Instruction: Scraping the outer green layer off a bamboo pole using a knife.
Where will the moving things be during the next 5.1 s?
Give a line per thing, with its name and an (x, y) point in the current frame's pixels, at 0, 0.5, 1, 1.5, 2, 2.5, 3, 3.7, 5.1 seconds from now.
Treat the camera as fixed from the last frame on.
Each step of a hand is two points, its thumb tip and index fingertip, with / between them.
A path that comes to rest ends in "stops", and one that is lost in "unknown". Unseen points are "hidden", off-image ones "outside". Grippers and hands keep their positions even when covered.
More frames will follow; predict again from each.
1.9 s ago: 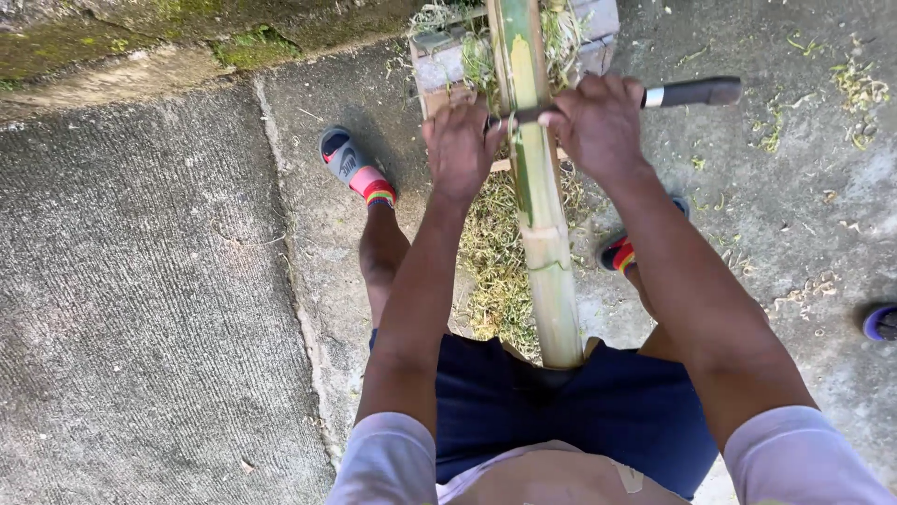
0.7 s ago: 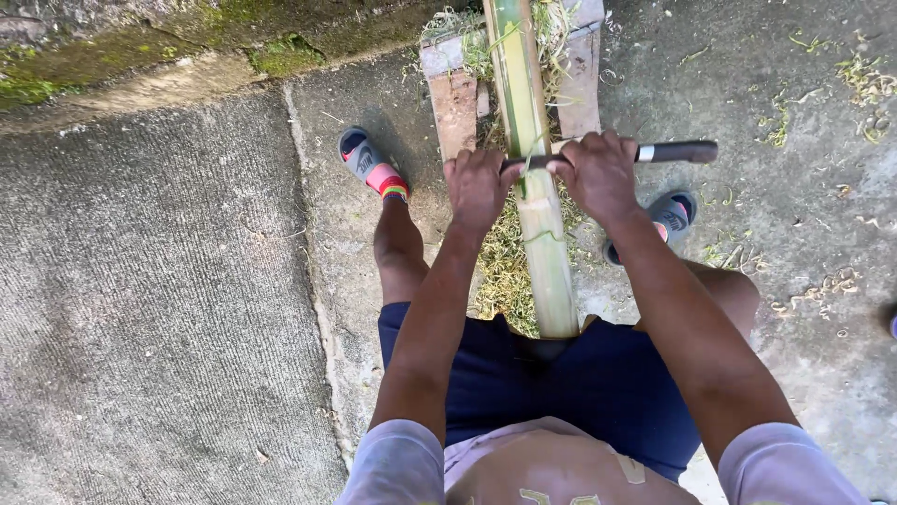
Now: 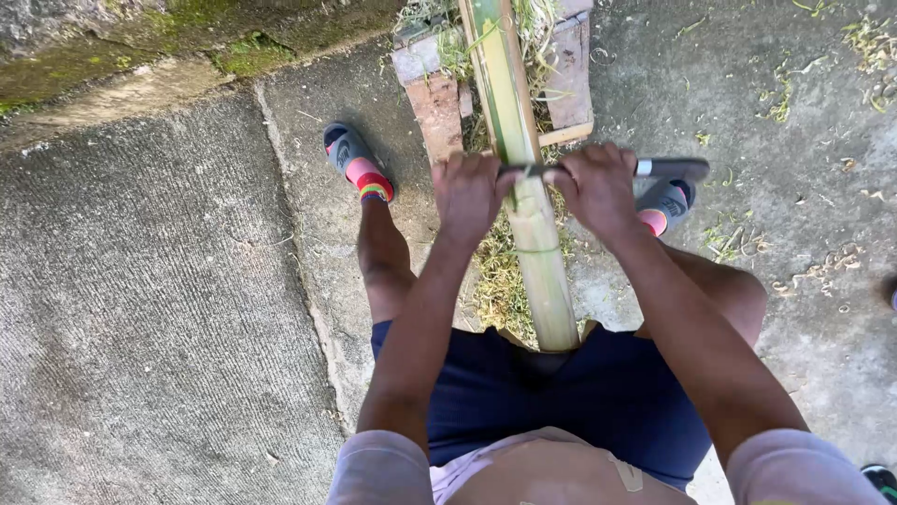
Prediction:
long knife with dark handle: (575, 170) (541, 19) (536, 21) (538, 45) (547, 112) (569, 159) (537, 26) (530, 62) (533, 43)
right hand: (548, 174)/(564, 168) (541, 27)/(554, 19) (530, 33)/(546, 29) (531, 56)/(549, 54) (535, 117)/(555, 120) (550, 160)/(562, 157) (517, 31)/(538, 33) (519, 69)/(532, 63) (532, 50)/(547, 51)

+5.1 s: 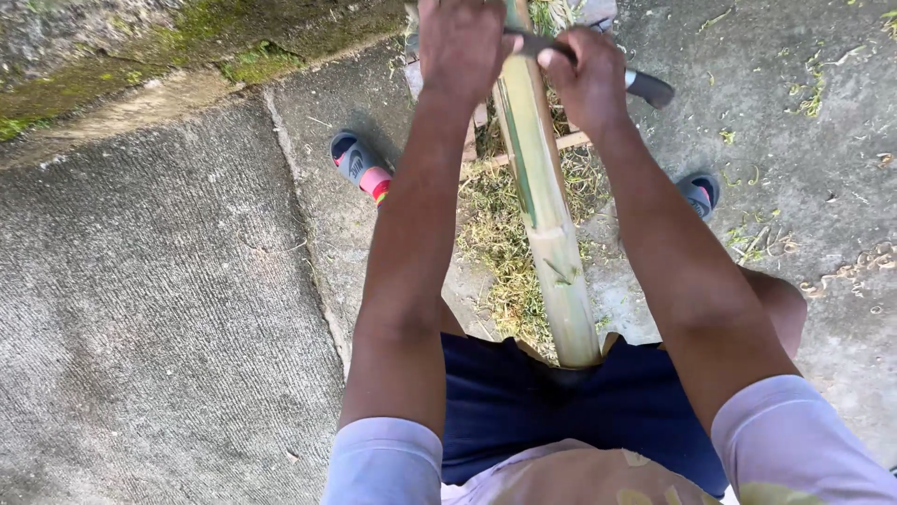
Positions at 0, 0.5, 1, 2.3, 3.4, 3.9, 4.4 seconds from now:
long knife with dark handle: (544, 46) (538, 46) (541, 65) (554, 151) (561, 159) (548, 51) (543, 60)
left hand: (521, 41)/(497, 22) (513, 40)/(494, 24) (519, 62)/(495, 34) (533, 154)/(507, 139) (536, 162)/(512, 151) unknown
right hand: (543, 54)/(560, 53) (536, 55)/(547, 50) (536, 74)/(551, 65) (548, 157)/(560, 148) (559, 168)/(567, 163) (533, 49)/(547, 41) (539, 67)/(549, 51)

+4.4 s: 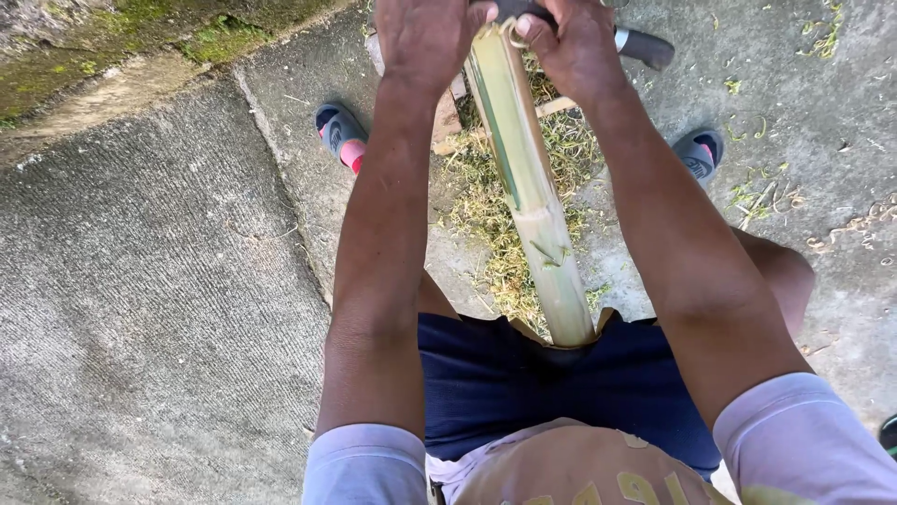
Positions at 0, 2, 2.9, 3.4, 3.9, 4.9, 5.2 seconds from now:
long knife with dark handle: (527, 11) (525, 22) (631, 182) (582, 108) (533, 34) (517, 1) (519, 13)

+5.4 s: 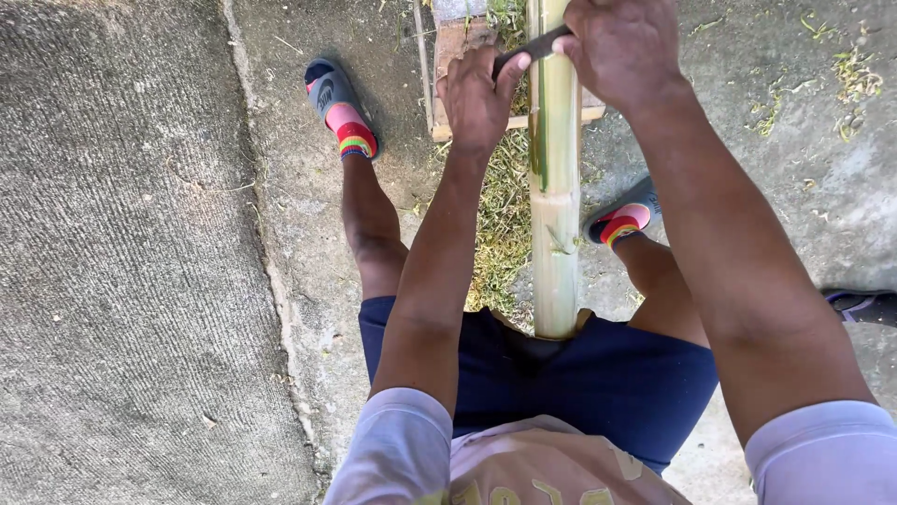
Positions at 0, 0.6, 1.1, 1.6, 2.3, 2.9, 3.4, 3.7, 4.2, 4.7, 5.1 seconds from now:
long knife with dark handle: (563, 38) (610, 109) (612, 192) (566, 51) (612, 127) (608, 225) (602, 195) (598, 176) (592, 145) (585, 248) (596, 175)
left hand: (530, 61)/(504, 71) (528, 139)/(502, 138) (531, 218)/(508, 214) (539, 67)/(509, 59) (530, 153)/(504, 151) (532, 239)/(508, 235) unknown
right hand: (560, 48)/(580, 37) (562, 132)/(582, 125) (559, 210)/(579, 209) (581, 65)/(597, 53) (568, 151)/(588, 144) (562, 234)/(584, 232) unknown

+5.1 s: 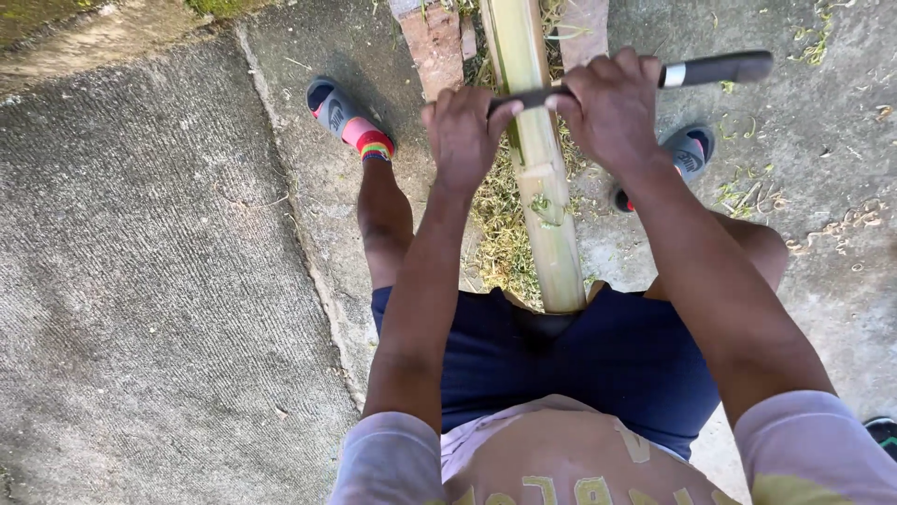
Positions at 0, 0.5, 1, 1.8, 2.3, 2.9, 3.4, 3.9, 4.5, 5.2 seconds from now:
long knife with dark handle: (591, 87) (601, 214) (583, 145) (567, 114) (560, 133) (560, 128) (559, 135) (557, 141) (560, 132) (557, 128)
left hand: (521, 110)/(493, 111) (540, 229)/(516, 226) (532, 156)/(508, 150) (516, 122)/(492, 118) (529, 122)/(501, 110) (532, 123)/(512, 104) (534, 127)/(516, 105) (531, 130)/(518, 110) (533, 114)/(515, 94) (537, 118)/(518, 95)
right hand: (552, 104)/(571, 102) (567, 224)/(582, 217) (557, 154)/(575, 149) (541, 124)/(557, 121) (550, 133)/(560, 130) (552, 138)/(564, 137) (552, 142)/(565, 137) (549, 145)/(565, 140) (552, 138)/(566, 134) (553, 131)/(565, 128)

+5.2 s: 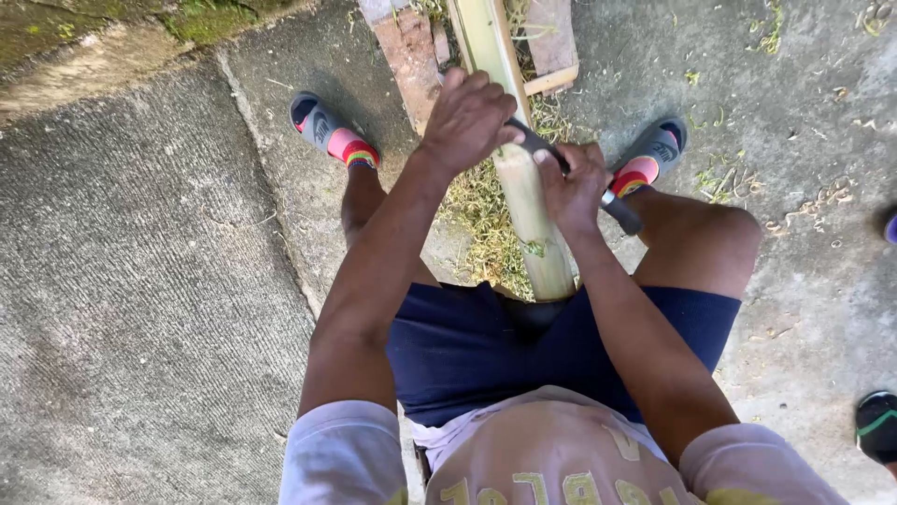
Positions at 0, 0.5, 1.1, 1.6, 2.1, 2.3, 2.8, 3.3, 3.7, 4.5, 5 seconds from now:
long knife with dark handle: (544, 149) (545, 132) (541, 142) (545, 152) (539, 146) (550, 97) (557, 43) (532, 77) (519, 65) outside outside
green bamboo pole: (512, 146) (512, 146) (512, 146) (512, 146) (512, 146) (512, 146) (512, 115) (507, 122) (510, 122) (525, 120) (525, 120)
left hand: (522, 142)/(502, 120) (521, 127)/(503, 109) (514, 136)/(492, 121) (513, 142)/(487, 130) (510, 141)/(487, 112) (495, 113)/(450, 75) (503, 149)/(539, 147) (537, 179)/(521, 181) (539, 174)/(524, 179) outside outside
right hand: (541, 151)/(553, 147) (540, 145)/(550, 143) (537, 151)/(548, 146) (536, 156)/(549, 149) (537, 151)/(550, 147) (551, 110)/(560, 111) (560, 59)/(567, 69) (529, 77)/(542, 82) (519, 66)/(532, 73) outside outside

